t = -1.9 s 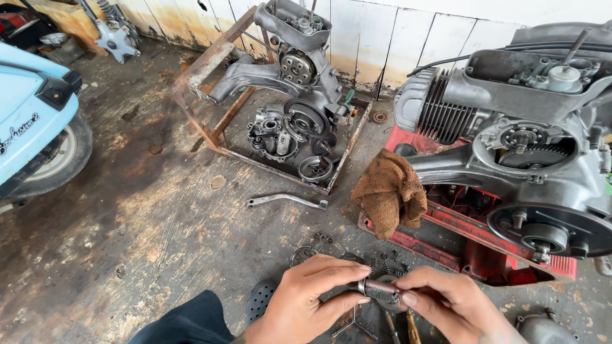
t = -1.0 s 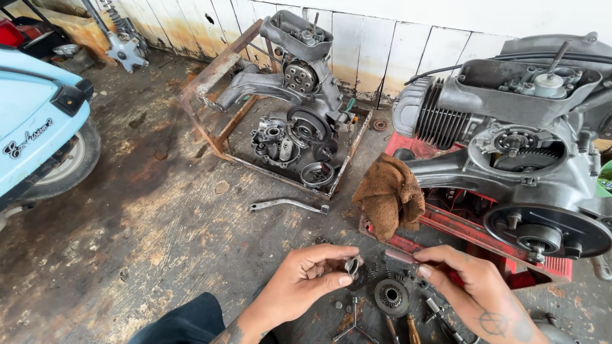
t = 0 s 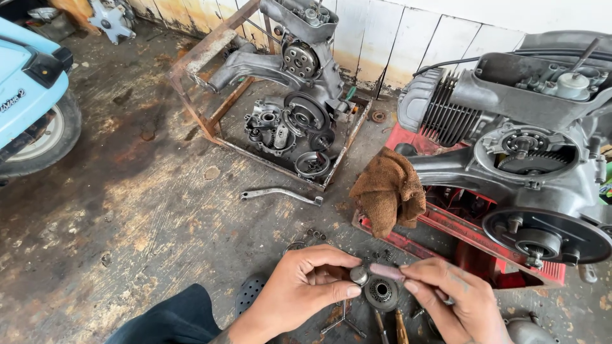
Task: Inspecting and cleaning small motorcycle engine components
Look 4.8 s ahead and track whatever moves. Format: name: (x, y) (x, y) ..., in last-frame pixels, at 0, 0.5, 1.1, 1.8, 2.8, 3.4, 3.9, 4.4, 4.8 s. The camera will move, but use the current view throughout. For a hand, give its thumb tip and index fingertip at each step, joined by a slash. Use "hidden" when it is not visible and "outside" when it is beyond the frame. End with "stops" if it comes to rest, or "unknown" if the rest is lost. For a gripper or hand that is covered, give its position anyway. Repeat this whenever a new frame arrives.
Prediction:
small wire brush with dark red handle: (390, 272) (389, 279) (380, 276) (420, 320) (296, 237) (294, 230) (299, 237) (302, 235) (321, 250)
small metal spring cup: (359, 274) (358, 267) (355, 263) (248, 218) (278, 225) (273, 219) stops
left hand: (354, 293)/(359, 268) (350, 283)/(357, 257) (350, 280)/(354, 241) (240, 218)/(254, 210) (272, 229)/(279, 227) (268, 219)/(276, 219) (263, 219)/(269, 218) stops
right hand: (410, 289)/(406, 275) (407, 295)/(404, 279) (396, 293)/(392, 277) (436, 336)/(431, 324) (301, 248)/(300, 239) (301, 243)/(299, 231) (305, 249)/(305, 240) (308, 248)/(306, 238) (327, 263)/(326, 254)

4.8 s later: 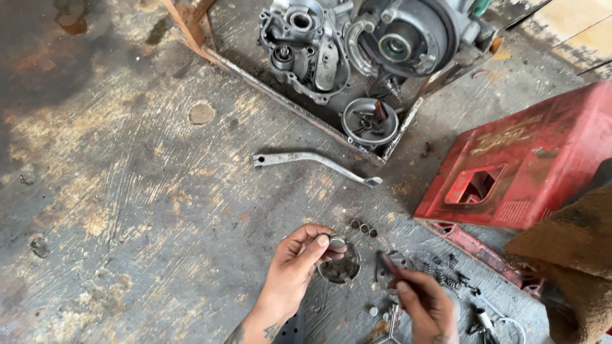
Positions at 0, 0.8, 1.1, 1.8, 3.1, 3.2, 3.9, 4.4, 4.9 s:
small wire brush with dark red handle: (391, 267) (384, 276) (385, 277) (421, 302) (399, 302) (401, 302) (406, 293) (406, 294) (421, 292)
small metal spring cup: (336, 243) (369, 264) (372, 261) (341, 219) (369, 215) (371, 215) (368, 215) (366, 215) (372, 217)
left hand: (323, 240)/(334, 237) (366, 283)/(359, 254) (364, 276)/(361, 254) (337, 229)/(339, 216) (360, 220)/(368, 212) (361, 220)/(368, 211) (361, 213)/(363, 213) (360, 213)/(362, 214) (349, 224)/(358, 207)
right hand: (402, 291)/(400, 276) (408, 300)/(398, 279) (408, 293)/(395, 281) (437, 321)/(427, 307) (416, 323)/(407, 310) (418, 323)/(410, 310) (419, 310)/(407, 297) (420, 313)/(411, 298) (432, 311)/(424, 296)

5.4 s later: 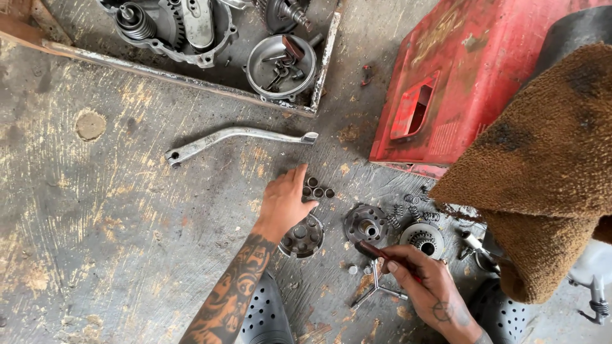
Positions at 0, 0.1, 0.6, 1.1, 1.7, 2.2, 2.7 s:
small wire brush with dark red handle: (375, 251) (376, 251) (385, 247) (385, 247) (390, 243) (403, 238) (395, 242)
left hand: (315, 201)/(303, 162) (315, 199)/(304, 162) (308, 200)/(303, 163) (304, 198)/(306, 163) (306, 201)/(302, 166) (352, 271)/(355, 263) (343, 278)/(347, 271)
right hand: (392, 268)/(382, 254) (391, 269)/(381, 255) (400, 264)/(391, 250) (399, 265)/(390, 250) (407, 262)/(396, 248) (419, 256)/(411, 241) (414, 263)/(405, 247)

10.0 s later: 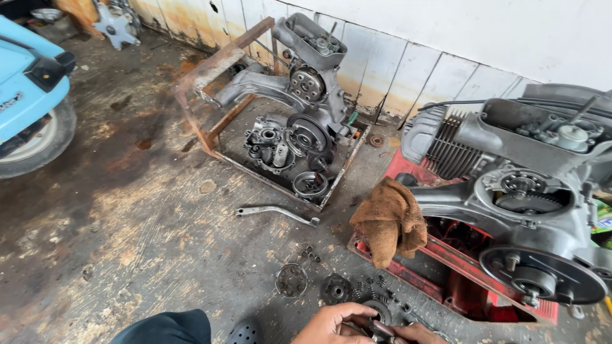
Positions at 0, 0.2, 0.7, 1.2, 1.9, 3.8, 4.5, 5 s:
small metal spring cup: (371, 330) (369, 327) (353, 334) (349, 326) (352, 330) (365, 328) (362, 323) (362, 321)
left hand: (366, 342)/(374, 317) (364, 340)/(370, 320) outside/(353, 321) (338, 342)/(346, 319) outside/(359, 316) (359, 340)/(360, 325) (358, 336)/(350, 320) (357, 334)/(359, 315)

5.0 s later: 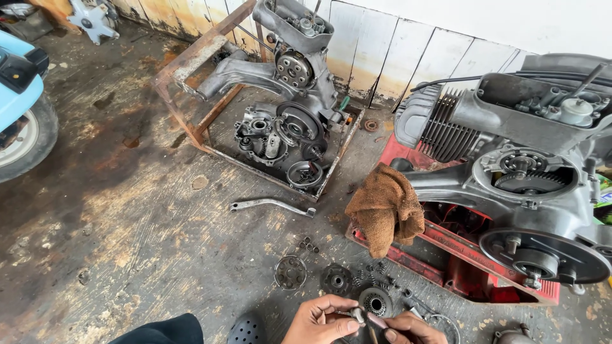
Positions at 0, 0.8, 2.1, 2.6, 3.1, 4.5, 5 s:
small metal spring cup: (358, 313) (361, 319) (364, 325) (367, 323) (363, 330) stops
left hand: (352, 328)/(354, 308) (353, 326)/(358, 314) (358, 334)/(364, 320) (358, 334)/(364, 319) (357, 340)/(363, 324) (355, 339)/(365, 325) (349, 336)/(361, 321)

